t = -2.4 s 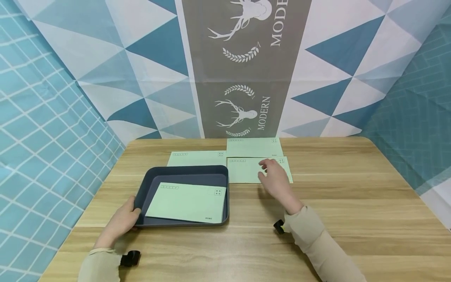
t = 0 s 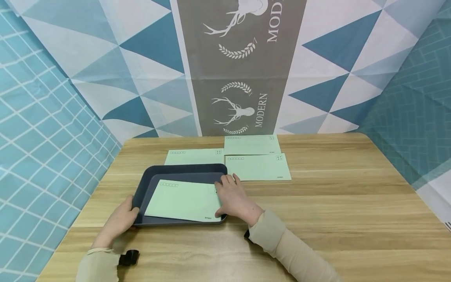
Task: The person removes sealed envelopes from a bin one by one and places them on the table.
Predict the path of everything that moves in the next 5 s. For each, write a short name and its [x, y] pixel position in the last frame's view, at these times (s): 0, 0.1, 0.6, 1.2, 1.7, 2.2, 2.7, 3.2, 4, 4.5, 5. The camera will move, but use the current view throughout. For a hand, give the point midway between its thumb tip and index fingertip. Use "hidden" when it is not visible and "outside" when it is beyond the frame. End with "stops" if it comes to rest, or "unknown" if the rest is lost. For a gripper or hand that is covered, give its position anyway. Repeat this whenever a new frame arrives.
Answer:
right hand: [210, 201] [211, 202] [210, 201] [209, 193] [209, 192] [209, 191] [208, 188] [209, 181] [207, 186] [205, 187] [207, 184]

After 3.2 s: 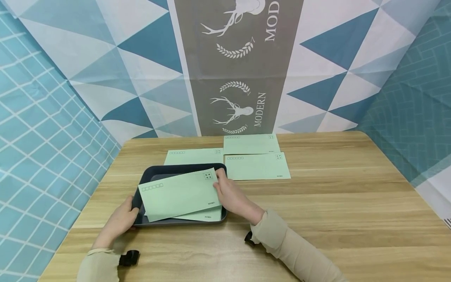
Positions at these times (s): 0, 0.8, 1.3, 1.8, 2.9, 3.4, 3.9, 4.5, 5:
light green envelope: [180, 194] [182, 195] [184, 193] [185, 192] [186, 194] [199, 191] [227, 189] [261, 180] [269, 188]
right hand: [209, 181] [207, 186] [205, 187] [207, 183] [218, 176] [228, 176] [251, 181] [285, 176] [291, 182]

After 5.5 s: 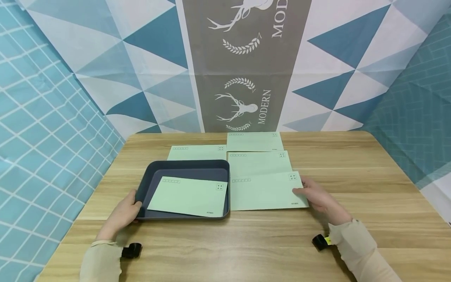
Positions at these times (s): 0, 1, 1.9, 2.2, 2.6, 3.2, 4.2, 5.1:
right hand: [289, 185] [290, 188] [294, 191] [294, 192] [294, 193] [293, 191] [247, 183] [212, 199]

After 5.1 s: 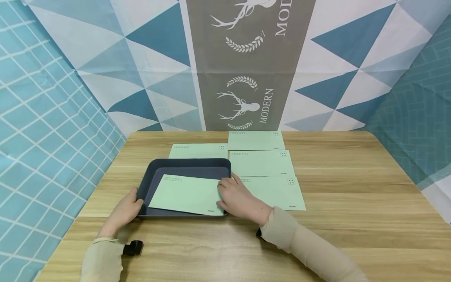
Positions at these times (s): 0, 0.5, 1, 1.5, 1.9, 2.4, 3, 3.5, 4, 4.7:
light green envelope: [191, 194] [191, 194] [190, 194] [190, 193] [189, 193] [188, 192] [188, 192] [190, 188] [190, 189] [190, 185]
right hand: [213, 197] [212, 196] [212, 196] [212, 194] [212, 192] [214, 187] [214, 182] [217, 175] stops

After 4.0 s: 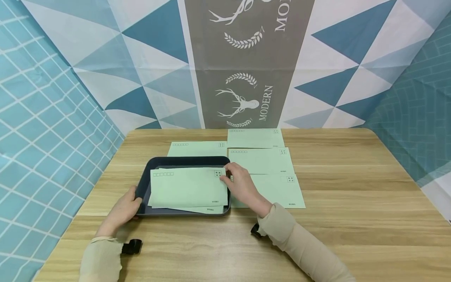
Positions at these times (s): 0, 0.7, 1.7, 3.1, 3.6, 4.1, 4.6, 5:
light green envelope: [189, 187] [189, 184] [215, 193] [246, 217] [262, 232] [276, 233] [270, 230] [272, 229]
right hand: [217, 176] [218, 173] [242, 173] [276, 200] [291, 209] [305, 216] [300, 214] [301, 213]

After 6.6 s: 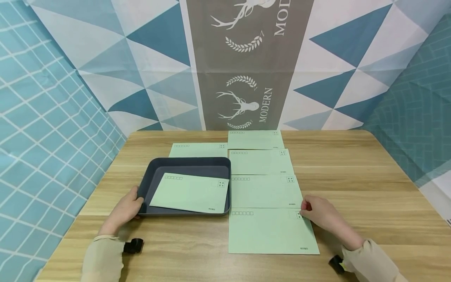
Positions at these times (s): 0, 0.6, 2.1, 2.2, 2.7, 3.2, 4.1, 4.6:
right hand: [300, 215] [297, 212] [210, 190] [210, 191] [211, 194] [212, 188] [211, 185] [214, 187]

